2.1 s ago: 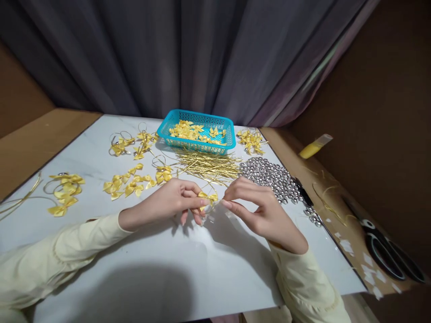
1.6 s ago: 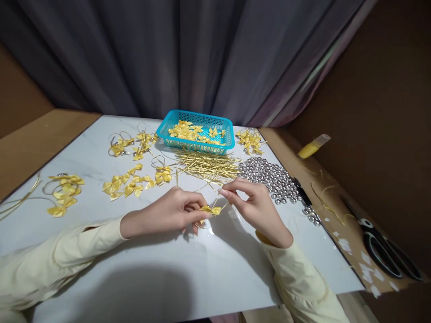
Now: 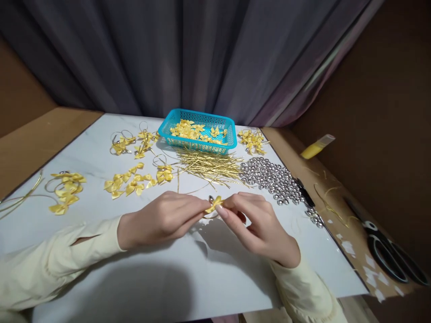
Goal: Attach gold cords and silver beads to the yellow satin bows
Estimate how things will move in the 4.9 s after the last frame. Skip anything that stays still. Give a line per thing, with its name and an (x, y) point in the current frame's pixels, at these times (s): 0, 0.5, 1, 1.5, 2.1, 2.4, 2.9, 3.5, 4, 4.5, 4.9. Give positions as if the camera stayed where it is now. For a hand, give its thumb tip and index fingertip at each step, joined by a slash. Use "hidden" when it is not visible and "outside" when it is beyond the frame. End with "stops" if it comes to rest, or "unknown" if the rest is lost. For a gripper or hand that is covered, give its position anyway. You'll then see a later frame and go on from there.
yellow satin bow with gold cord loop and silver bead: (213, 205) (214, 204) (211, 209) (211, 209) (212, 201) (205, 189) (201, 184) (199, 181) (201, 186) (201, 188) (204, 190)
left hand: (202, 213)/(213, 212) (211, 212)/(212, 211) (210, 202)/(211, 217) (209, 200)/(205, 221) (208, 195)/(205, 211) (199, 187)/(199, 197) (195, 184)/(195, 195) (193, 180)/(195, 192) (194, 187)/(196, 194) (197, 193)/(195, 203) (196, 192)/(194, 201)
right hand: (220, 211)/(228, 222) (223, 207)/(220, 215) (223, 208)/(223, 219) (222, 210)/(222, 221) (232, 188)/(233, 201) (255, 173)/(252, 170) (283, 166)/(278, 158) (272, 164)/(275, 164) (229, 183)/(222, 180) (208, 194)/(202, 192) (207, 190)/(211, 186)

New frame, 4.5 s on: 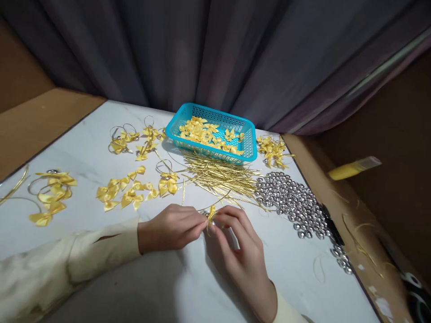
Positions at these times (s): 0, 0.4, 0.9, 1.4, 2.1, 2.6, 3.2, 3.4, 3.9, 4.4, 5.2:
yellow satin bow with gold cord loop and silver bead: (211, 215) (213, 219) (211, 220) (212, 223) (209, 225) (210, 224) (206, 219) (209, 221) (209, 223) (206, 221) (211, 219)
left hand: (204, 223)/(201, 231) (204, 220)/(200, 228) (203, 216)/(199, 230) (203, 218)/(199, 233) (204, 224)/(198, 236) (205, 227)/(199, 238) (208, 233)/(199, 242) (207, 233)/(200, 241) (205, 227)/(199, 237) (206, 235)/(198, 243) (202, 218)/(199, 227)
right hand: (220, 226)/(212, 223) (219, 221)/(223, 214) (216, 230)/(217, 227) (222, 226)/(215, 234) (219, 231)/(212, 227) (219, 227)/(210, 231) (218, 232)/(208, 222) (216, 231)/(207, 223) (218, 227)/(212, 228) (215, 231)/(206, 224) (219, 223)/(214, 225)

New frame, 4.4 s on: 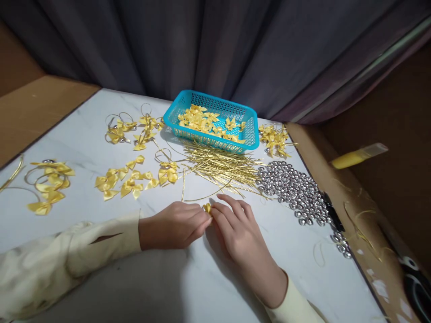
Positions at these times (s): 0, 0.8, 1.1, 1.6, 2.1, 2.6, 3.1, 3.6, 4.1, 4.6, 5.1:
yellow satin bow with gold cord loop and silver bead: (207, 208) (212, 206) (211, 207) (211, 205) (208, 200) (206, 197) (203, 200) (224, 180) (225, 169) (227, 181) (231, 181)
left hand: (207, 221)/(199, 230) (203, 206)/(200, 215) (203, 207)/(200, 217) (202, 203)/(199, 213) (200, 195)/(193, 208) (199, 193)/(194, 206) (198, 193)/(195, 205) (215, 182)/(210, 191) (219, 168)/(215, 175) (223, 174)/(222, 177) (226, 178)/(228, 178)
right hand: (217, 218)/(207, 212) (221, 210)/(216, 211) (217, 212)/(214, 214) (233, 218)/(242, 225) (270, 205)/(253, 206) (283, 258)/(261, 260) (242, 249)/(241, 271) (215, 243)/(227, 250) (263, 174)/(250, 157) (233, 183)/(236, 199) (238, 181)/(239, 191)

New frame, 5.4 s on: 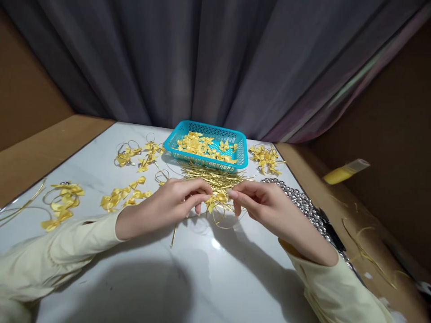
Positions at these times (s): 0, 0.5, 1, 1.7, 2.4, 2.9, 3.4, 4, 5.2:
yellow satin bow with gold cord loop and silver bead: (218, 200) (217, 203) (212, 199) (210, 196) (211, 196) (212, 198) (213, 196) (212, 199) (212, 207)
left hand: (207, 195)/(213, 198) (207, 198)/(212, 200) (207, 195)/(209, 199) (203, 192)/(207, 196) (202, 194)/(208, 197) (203, 197)/(208, 199) (203, 197)/(208, 198) (205, 198)/(208, 199) (205, 205)/(214, 207)
right hand: (226, 192)/(236, 213) (226, 193)/(235, 209) (207, 219)/(216, 224) (202, 212)/(207, 224) (203, 207)/(208, 207) (201, 212)/(215, 211) (205, 204)/(205, 210) (214, 207)/(217, 212) (227, 198)/(234, 204)

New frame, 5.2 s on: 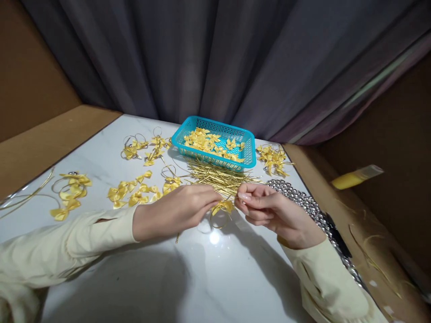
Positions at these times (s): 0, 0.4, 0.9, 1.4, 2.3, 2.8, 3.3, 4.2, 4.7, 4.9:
yellow satin bow with gold cord loop and silver bead: (222, 206) (222, 207) (220, 208) (222, 208) (224, 209) (226, 209) (230, 214) stops
right hand: (238, 198)/(245, 204) (229, 211)/(229, 209) (230, 211)/(229, 218) (230, 212)/(231, 226) (233, 200)/(237, 217) (236, 198)/(237, 213) (252, 235)/(239, 232) (249, 244)/(233, 226) (252, 220)/(245, 210) (251, 224)/(250, 209)

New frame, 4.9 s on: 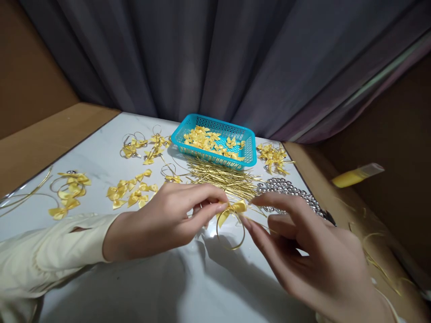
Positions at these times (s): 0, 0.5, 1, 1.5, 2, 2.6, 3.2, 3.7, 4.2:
yellow satin bow with gold cord loop and silver bead: (232, 211) (232, 214) (231, 210) (230, 211) (231, 214) (233, 219) (229, 214) (225, 197) (229, 213)
left hand: (221, 205)/(227, 204) (221, 208)/(228, 208) (219, 204)/(227, 202) (220, 207)/(227, 205) (221, 209)/(228, 207) (223, 213)/(232, 214) (221, 208)/(227, 209) (217, 191)/(222, 193) (227, 205)/(228, 207)
right hand: (252, 223)/(251, 208) (252, 243)/(240, 257) (248, 230)/(251, 250) (255, 222)/(266, 241) (256, 221)/(265, 241) (249, 206)/(249, 218) (255, 284)/(257, 304) unknown

